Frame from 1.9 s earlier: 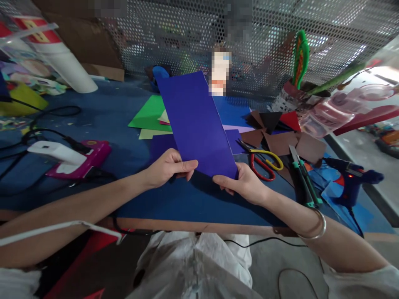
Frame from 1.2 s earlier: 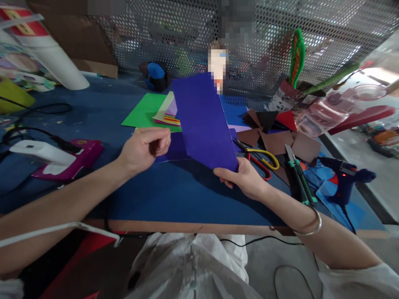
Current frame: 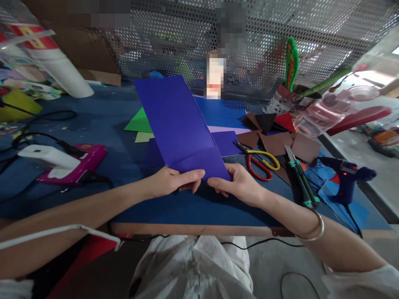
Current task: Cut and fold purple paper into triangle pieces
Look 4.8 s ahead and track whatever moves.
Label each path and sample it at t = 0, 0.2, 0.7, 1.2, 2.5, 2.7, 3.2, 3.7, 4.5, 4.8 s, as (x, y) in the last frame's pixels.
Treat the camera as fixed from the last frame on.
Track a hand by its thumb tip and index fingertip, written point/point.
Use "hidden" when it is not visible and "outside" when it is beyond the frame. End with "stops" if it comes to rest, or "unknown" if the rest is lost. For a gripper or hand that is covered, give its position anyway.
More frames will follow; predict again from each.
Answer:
purple paper strip with a slanted end: (179, 127) (177, 123) (188, 120) (188, 117) (170, 120) (172, 122) (168, 121) (163, 116) (168, 117) (172, 120)
left hand: (206, 171)/(189, 195) (207, 173)/(190, 194) (199, 160)/(180, 180) (199, 160)/(181, 181) (202, 168)/(188, 189) (200, 164)/(184, 185) (200, 164)/(185, 185) (198, 160)/(184, 180) (201, 161)/(184, 181) (205, 169)/(190, 188)
right hand: (203, 185)/(213, 184) (203, 185)/(213, 184) (210, 177)/(226, 178) (210, 177)/(222, 178) (209, 182)/(221, 183) (210, 179)/(227, 181) (211, 178)/(229, 181) (213, 171)/(226, 176) (217, 157)/(219, 171) (208, 170)/(213, 177)

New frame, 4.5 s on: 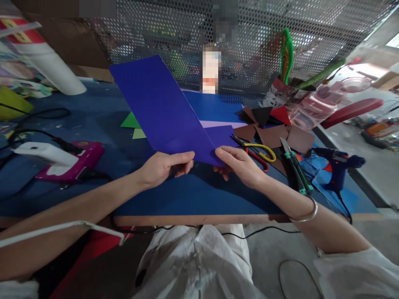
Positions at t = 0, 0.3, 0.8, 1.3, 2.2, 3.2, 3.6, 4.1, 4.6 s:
purple paper strip with a slanted end: (165, 111) (169, 113) (175, 108) (189, 136) (175, 154) (173, 151) stops
left hand: (199, 154)/(183, 174) (203, 162)/(190, 181) (200, 163)/(181, 181) (160, 126)/(159, 148) (204, 195)/(210, 188) (199, 188)/(202, 188) (198, 188)/(202, 187) (200, 185)/(201, 186) (196, 186)/(198, 188)
right hand: (214, 149)/(217, 164) (206, 162)/(211, 169) (203, 175)/(210, 174) (210, 174)/(219, 173) (215, 166)/(222, 164) (223, 174)/(235, 170) (225, 172)/(236, 170) (228, 172)/(239, 170) (232, 170)/(241, 168)

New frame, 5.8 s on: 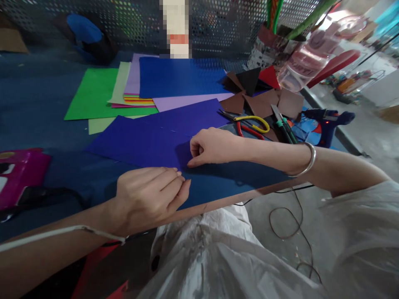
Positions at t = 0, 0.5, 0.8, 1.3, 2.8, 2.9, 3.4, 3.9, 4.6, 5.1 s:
purple paper strip with a slanted end: (151, 144) (153, 144) (153, 143) (151, 145) (159, 141) (160, 138) (164, 131) (172, 132) (176, 137) (174, 148)
left hand: (188, 178)/(181, 187) (186, 178)/(180, 188) (187, 178)/(181, 188) (187, 178)/(181, 188) (183, 166)/(184, 175) (188, 160)/(195, 159) (201, 149)/(216, 157) (211, 162)/(188, 173) (201, 168)/(183, 175) (189, 176)/(163, 186)
right hand: (189, 166)/(196, 159) (196, 164)/(200, 160) (208, 159)/(214, 156) (219, 153)/(228, 151) (209, 154)/(212, 150) (208, 155)/(211, 150) (209, 153)/(208, 150) (207, 155)/(210, 151) stops

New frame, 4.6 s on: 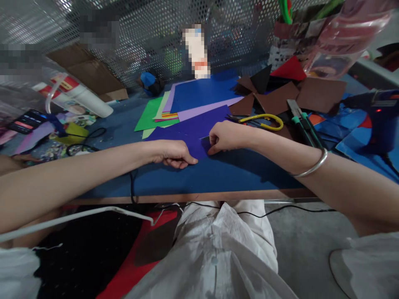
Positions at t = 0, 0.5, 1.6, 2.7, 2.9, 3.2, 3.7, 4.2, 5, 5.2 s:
purple paper strip with a slanted end: (181, 138) (180, 147) (190, 148) (169, 94) (169, 97) (158, 100) (165, 107) (157, 99) (161, 95) (159, 90)
left hand: (202, 165)/(183, 167) (191, 170)/(169, 174) (185, 144)/(172, 155) (156, 114)/(156, 123) (168, 119)/(171, 114) (179, 134)/(182, 126) (178, 134)/(180, 126) (176, 131)/(181, 127) (173, 131)/(180, 124) (173, 133)/(177, 127)
right hand: (211, 154)/(215, 151) (210, 154)/(215, 152) (204, 146)/(209, 144) (201, 120)/(204, 118) (197, 121)/(201, 119) (197, 121)/(201, 119) (201, 132)/(191, 128) (208, 124)/(191, 126) (202, 132)/(190, 128) (201, 131)/(193, 128)

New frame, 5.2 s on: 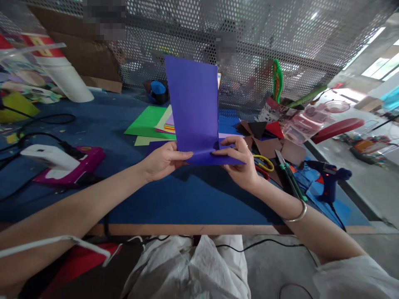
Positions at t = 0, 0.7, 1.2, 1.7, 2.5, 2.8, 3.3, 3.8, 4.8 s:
purple paper strip with a slanted end: (196, 115) (209, 122) (211, 108) (220, 101) (213, 111) (209, 117) (209, 114) stops
left hand: (198, 156)/(200, 150) (193, 138)/(194, 130) (201, 157)/(194, 155) (198, 154)/(191, 158) (208, 158)/(199, 163) (204, 155)/(198, 164) (203, 155)/(196, 162) (206, 155)/(197, 161) (203, 156)/(197, 165)
right hand: (218, 158)/(212, 154) (218, 152)/(224, 154) (218, 157)/(218, 158) (215, 158)/(222, 161) (216, 153)/(233, 143) (215, 152)/(221, 144) (213, 152)/(220, 160) (211, 153)/(223, 162) (213, 153)/(225, 162)

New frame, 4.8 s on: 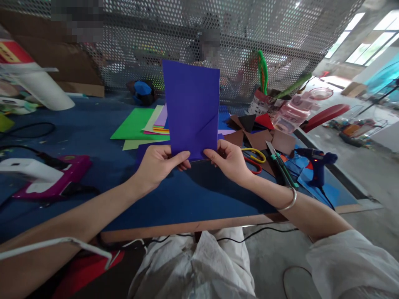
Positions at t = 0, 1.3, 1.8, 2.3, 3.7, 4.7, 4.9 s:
purple paper strip with a slanted end: (193, 111) (196, 116) (185, 118) (182, 153) (179, 166) stops
left hand: (193, 154)/(188, 164) (192, 152)/(184, 168) (195, 158)/(191, 160) (170, 131)/(162, 117) (195, 224)/(203, 212) stops
right hand: (203, 150)/(216, 158) (205, 145)/(216, 153) (199, 155)/(212, 161) (200, 173)/(212, 173) (208, 194)/(211, 192) (223, 182)/(229, 178) (219, 182)/(227, 179)

